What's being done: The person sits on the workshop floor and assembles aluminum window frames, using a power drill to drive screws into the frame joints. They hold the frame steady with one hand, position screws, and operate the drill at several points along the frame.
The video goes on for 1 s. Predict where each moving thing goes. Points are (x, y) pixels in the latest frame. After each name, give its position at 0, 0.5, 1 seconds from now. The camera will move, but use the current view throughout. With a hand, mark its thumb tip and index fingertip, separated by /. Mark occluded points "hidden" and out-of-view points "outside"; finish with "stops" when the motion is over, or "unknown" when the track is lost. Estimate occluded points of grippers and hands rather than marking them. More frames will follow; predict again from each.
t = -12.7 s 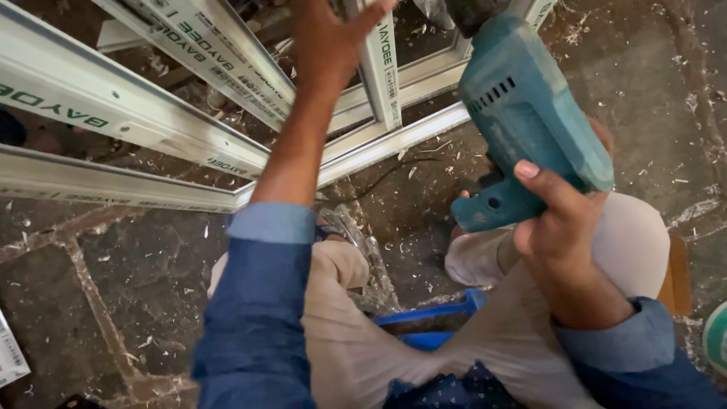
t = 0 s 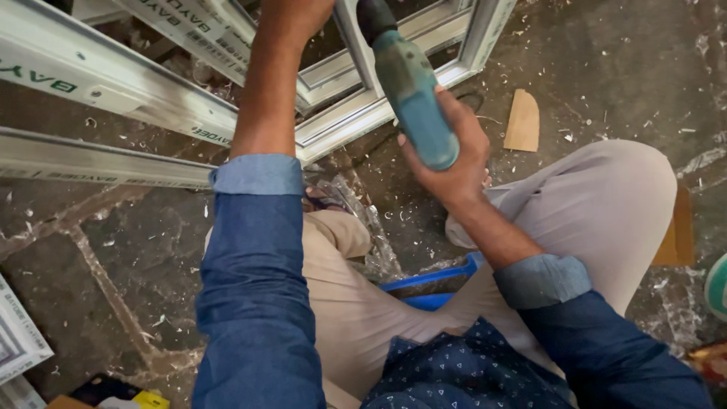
teal corded power drill: (411, 97) (417, 119) (409, 153)
right hand: (405, 140)/(438, 89) (406, 153)/(437, 113) (403, 164)/(418, 139)

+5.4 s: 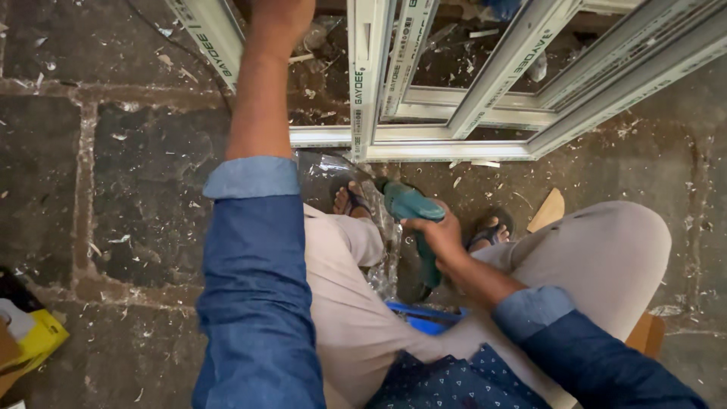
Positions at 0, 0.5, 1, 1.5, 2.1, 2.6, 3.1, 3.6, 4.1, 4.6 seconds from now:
teal corded power drill: (413, 212) (411, 214) (404, 214) (406, 212) (401, 215) (400, 201) (436, 157) (434, 140) (414, 159) (406, 155)
right hand: (406, 223)/(418, 204) (404, 226)/(415, 208) (396, 229)/(409, 206) (398, 227)/(411, 205) (395, 232)/(404, 212) (399, 223)/(410, 199) (446, 190)/(446, 142) (576, 40)/(580, 38) (550, 9)/(556, 24) (540, 65)/(535, 60)

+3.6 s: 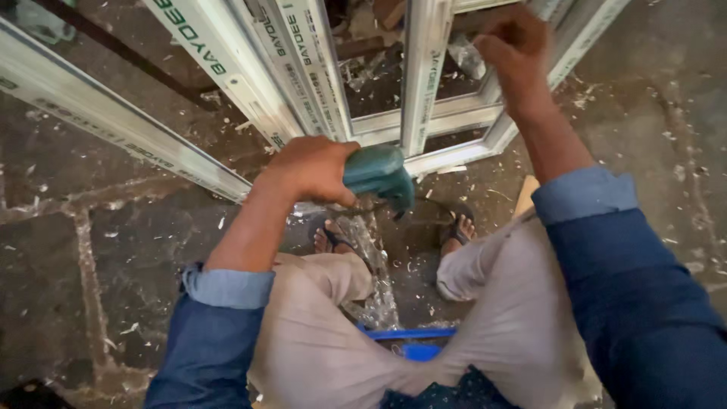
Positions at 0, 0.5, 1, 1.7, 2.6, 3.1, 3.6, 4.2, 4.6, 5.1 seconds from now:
teal corded power drill: (363, 173) (354, 193) (346, 192) (348, 197) stops
left hand: (347, 205)/(355, 159) (336, 219)/(345, 182) (331, 222)/(336, 182) (327, 224)/(338, 189) stops
right hand: (461, 49)/(467, 44) (438, 24)/(450, 34) (450, 72)/(444, 69) (444, 92)/(433, 37) (444, 72)/(434, 39) (448, 70)/(435, 32) (457, 65)/(434, 29) (453, 73)/(433, 29) (452, 72)/(433, 33) (445, 77)/(431, 36)

